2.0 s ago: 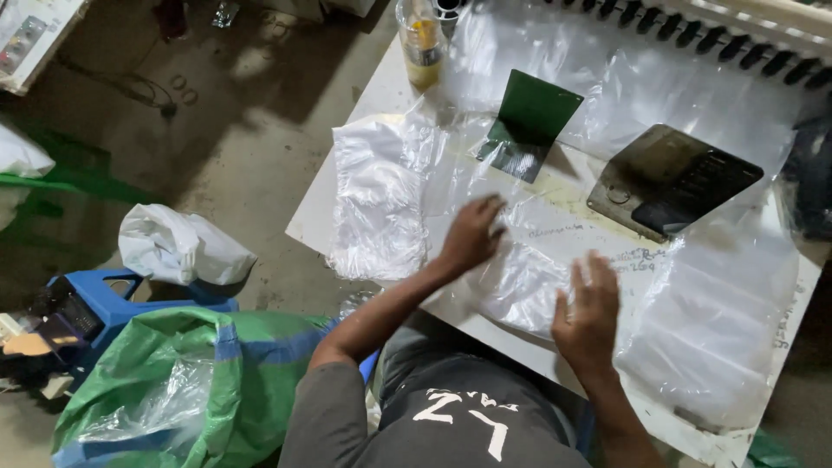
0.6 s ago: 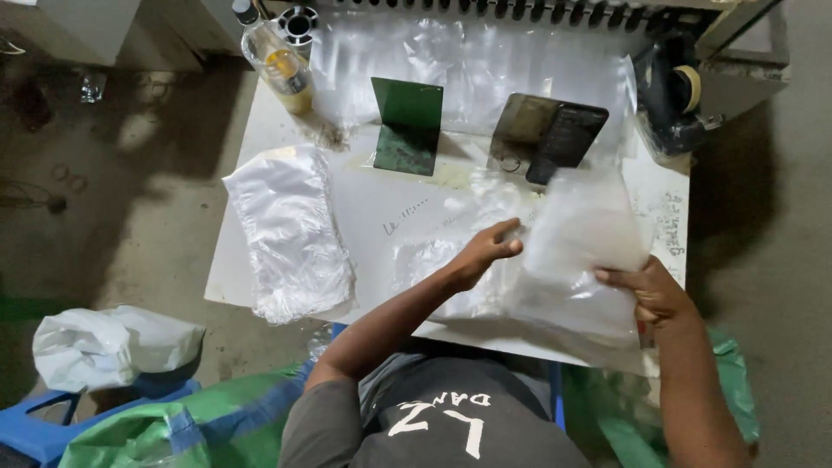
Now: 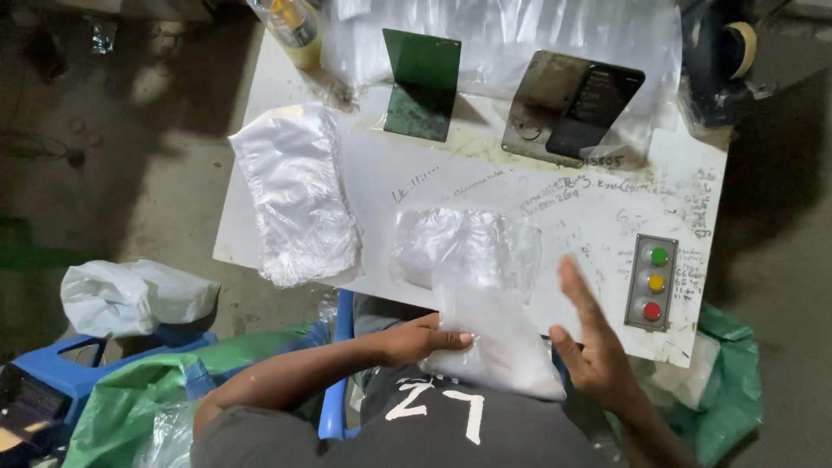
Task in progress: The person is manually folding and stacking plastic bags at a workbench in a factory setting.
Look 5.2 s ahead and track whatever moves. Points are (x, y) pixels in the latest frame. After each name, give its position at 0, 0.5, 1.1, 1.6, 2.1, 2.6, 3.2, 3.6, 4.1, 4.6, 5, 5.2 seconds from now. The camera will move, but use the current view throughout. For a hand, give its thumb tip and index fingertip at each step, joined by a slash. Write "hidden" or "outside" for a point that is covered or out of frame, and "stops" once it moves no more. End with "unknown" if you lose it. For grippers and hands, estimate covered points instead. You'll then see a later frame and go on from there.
stack of clear plastic bags: (494, 338) (467, 365) (462, 278) (455, 261) (452, 265) (465, 280) (473, 273) (644, 258) (518, 271) (493, 270) (524, 250) (490, 259)
single clear wrapper bag: hidden hidden hidden hidden hidden hidden hidden (494, 234) (505, 208) (502, 208) (484, 244) (492, 252)
left hand: (472, 337)/(468, 355) (477, 325)/(486, 308) (427, 269)/(432, 240) (442, 244)/(437, 221) (434, 258)/(404, 223) (433, 279)/(407, 243) (306, 212)/(304, 219) (469, 213)/(499, 221) (456, 227)/(453, 224) (468, 238)/(457, 238) (461, 244)/(463, 239) (457, 231)/(466, 205)
right hand: (551, 332)/(562, 274) (513, 354)/(453, 337) (500, 297)/(497, 268) (407, 257)/(408, 221) (485, 259)/(524, 233) (464, 275)/(466, 259) (479, 289)/(484, 255) (625, 274)/(654, 255) (534, 300)/(529, 270) (538, 276)/(549, 278) (514, 281)/(517, 267) (504, 286)/(507, 259)

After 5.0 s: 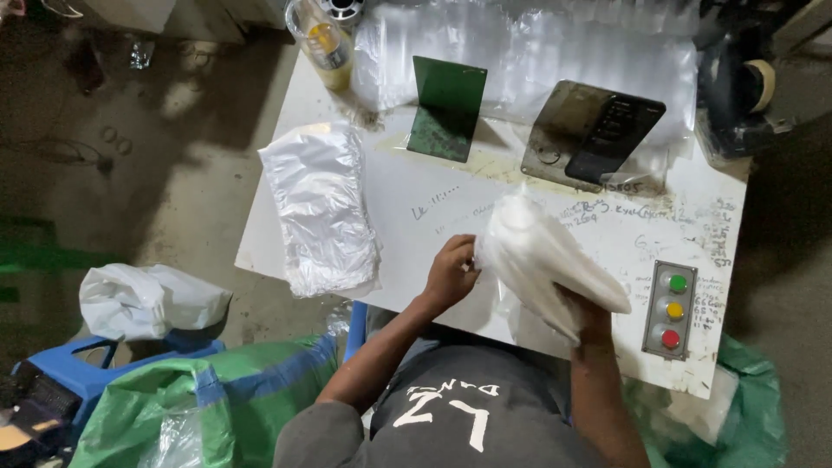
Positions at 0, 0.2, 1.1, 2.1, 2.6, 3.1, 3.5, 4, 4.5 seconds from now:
stack of clear plastic bags: (546, 266) (514, 274) (530, 212) (501, 254) (491, 287) (489, 307) (473, 246) (468, 222) (486, 250)
single clear wrapper bag: (504, 260) (513, 268) (530, 212) (501, 254) (490, 287) (490, 306) hidden hidden hidden
left hand: (481, 259)/(484, 254) (478, 246)/(489, 221) (551, 320)/(550, 316) (482, 255)/(489, 228) (496, 258)/(496, 233) (495, 265)/(479, 259) (465, 244)/(458, 245) (477, 246)/(473, 240) (527, 256)/(525, 254)
right hand: (533, 297)/(537, 283) (524, 302)/(527, 275) (569, 244)/(554, 236) (492, 240)/(522, 208) (519, 254)/(519, 243) (507, 266)/(519, 269) (749, 150)/(746, 149) (783, 136)/(785, 154) (536, 242)/(542, 261)

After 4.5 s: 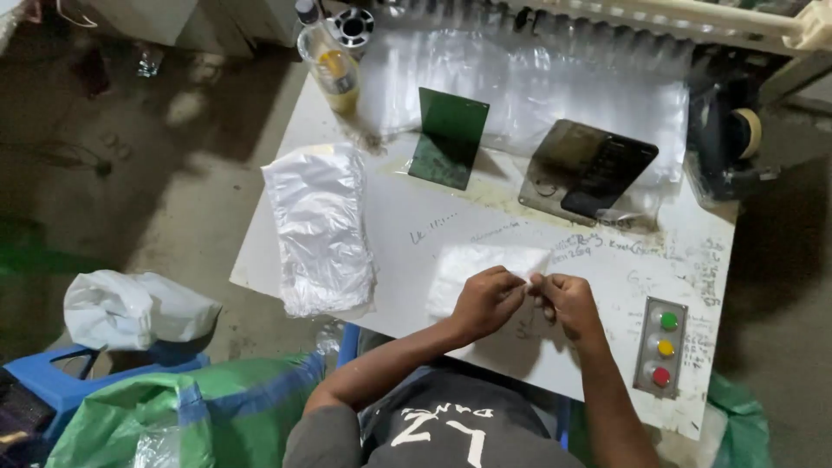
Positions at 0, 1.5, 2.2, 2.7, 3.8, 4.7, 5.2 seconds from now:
stack of clear plastic bags: (481, 279) (538, 257) stops
stack of clear plastic bags: hidden (387, 40) (463, 289) (477, 220) (464, 286) (477, 316) (507, 302)
stack of clear plastic bags: hidden (703, 139) (640, 288) stops
left hand: (522, 288)/(520, 286) (370, 98)/(376, 87) (433, 244)/(441, 250) (438, 268)/(433, 262) (427, 280)/(413, 266) (328, 250)/(328, 254) (413, 269)/(439, 275)
right hand: (531, 275)/(536, 293) (713, 197)/(728, 188) (545, 277)/(515, 288) (493, 267)/(497, 255) (467, 310)/(481, 297) (489, 321)/(496, 303) (505, 316)/(502, 296)

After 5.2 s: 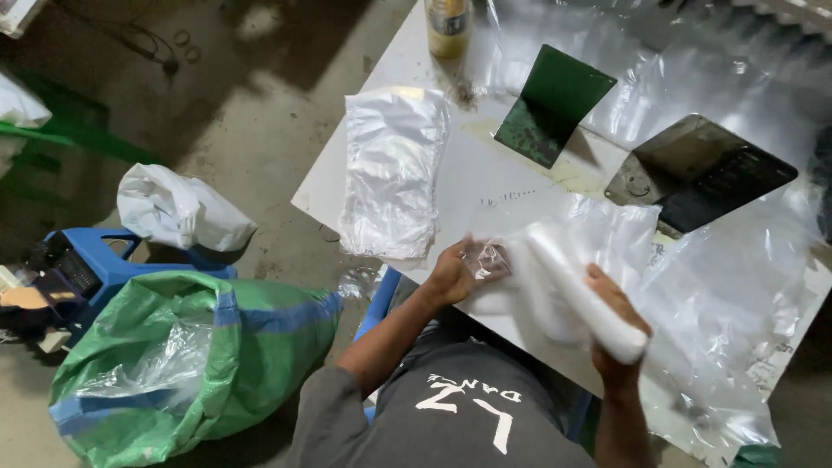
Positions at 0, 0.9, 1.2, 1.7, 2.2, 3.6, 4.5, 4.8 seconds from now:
stack of clear plastic bags: (572, 289) (556, 294) (508, 290) (551, 285) (555, 254) (508, 251) stops
stack of clear plastic bags: (722, 306) (722, 306) (722, 306) (722, 306) (722, 306) (729, 319) (764, 347) (709, 361)
single clear wrapper bag: (491, 266) (494, 269) (486, 285) hidden hidden hidden hidden hidden
left hand: (473, 234)/(499, 246) (465, 236)/(464, 235) (468, 252)/(463, 252) (503, 257)/(515, 237) (559, 294)/(563, 294) (666, 410)/(757, 368) (603, 311)/(612, 292) (687, 304)/(685, 291)
right hand: (569, 302)/(571, 281) (558, 308)/(567, 291) (524, 299)/(529, 283) (540, 292)/(547, 261) (554, 273)/(560, 265) (825, 307)/(827, 298) (764, 368)/(803, 365) (725, 378)/(746, 361)

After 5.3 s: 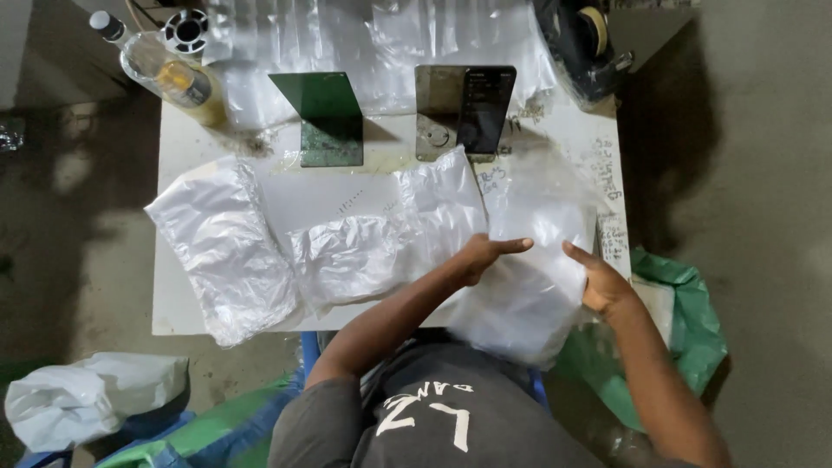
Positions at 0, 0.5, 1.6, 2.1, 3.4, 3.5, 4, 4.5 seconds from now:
stack of clear plastic bags: (526, 273) (477, 362) (412, 313) (352, 256) (384, 279) (395, 271) (455, 245) (390, 283)
single clear wrapper bag: hidden hidden hidden hidden hidden hidden (323, 250) (371, 237)
left hand: (520, 243)/(503, 241) (444, 365)/(451, 349) (326, 310)/(379, 287) (323, 266)/(288, 243) (296, 275)/(284, 265) (256, 265)/(241, 271) (297, 255)/(313, 248) (339, 262)/(340, 252)
right hand: (568, 244)/(554, 245) (444, 308)/(454, 290) (436, 303)/(434, 280) (364, 266)/(389, 227) (384, 295)/(408, 266) (389, 290)/(410, 265) (446, 287)/(446, 266) (411, 312)/(398, 278)

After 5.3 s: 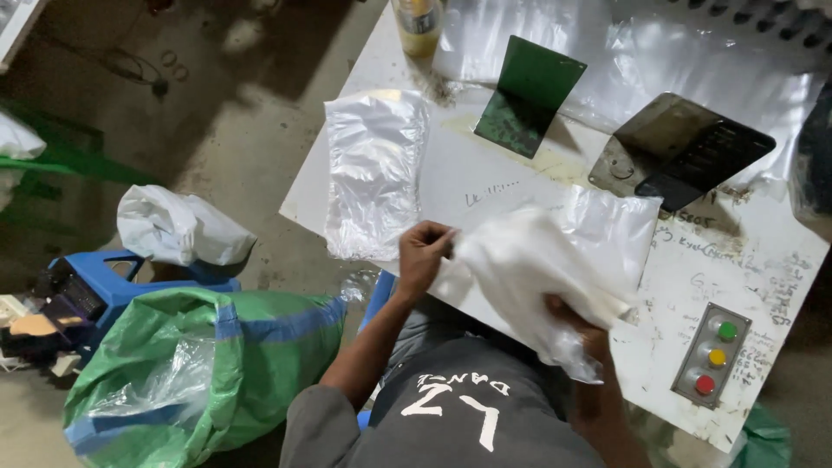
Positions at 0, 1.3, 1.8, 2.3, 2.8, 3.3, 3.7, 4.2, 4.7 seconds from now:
stack of clear plastic bags: (539, 276) (518, 239) (483, 255) (516, 231) (491, 278) (487, 300) (481, 279) (493, 220) (498, 243)
left hand: (453, 232)/(450, 233) (557, 301)/(561, 296) (532, 320)/(535, 283) (484, 256)/(485, 219) (482, 248)/(484, 221) (494, 258)/(481, 250) (486, 256)/(478, 256) (485, 240)/(480, 230) (535, 275)/(535, 275)
right hand: (586, 286)/(603, 289) (555, 270)/(562, 256) (531, 253)/(524, 235) (444, 264)/(458, 209) (500, 268)/(500, 247) (506, 259)/(515, 259) (637, 242)/(631, 244) outside (669, 248)/(657, 257)

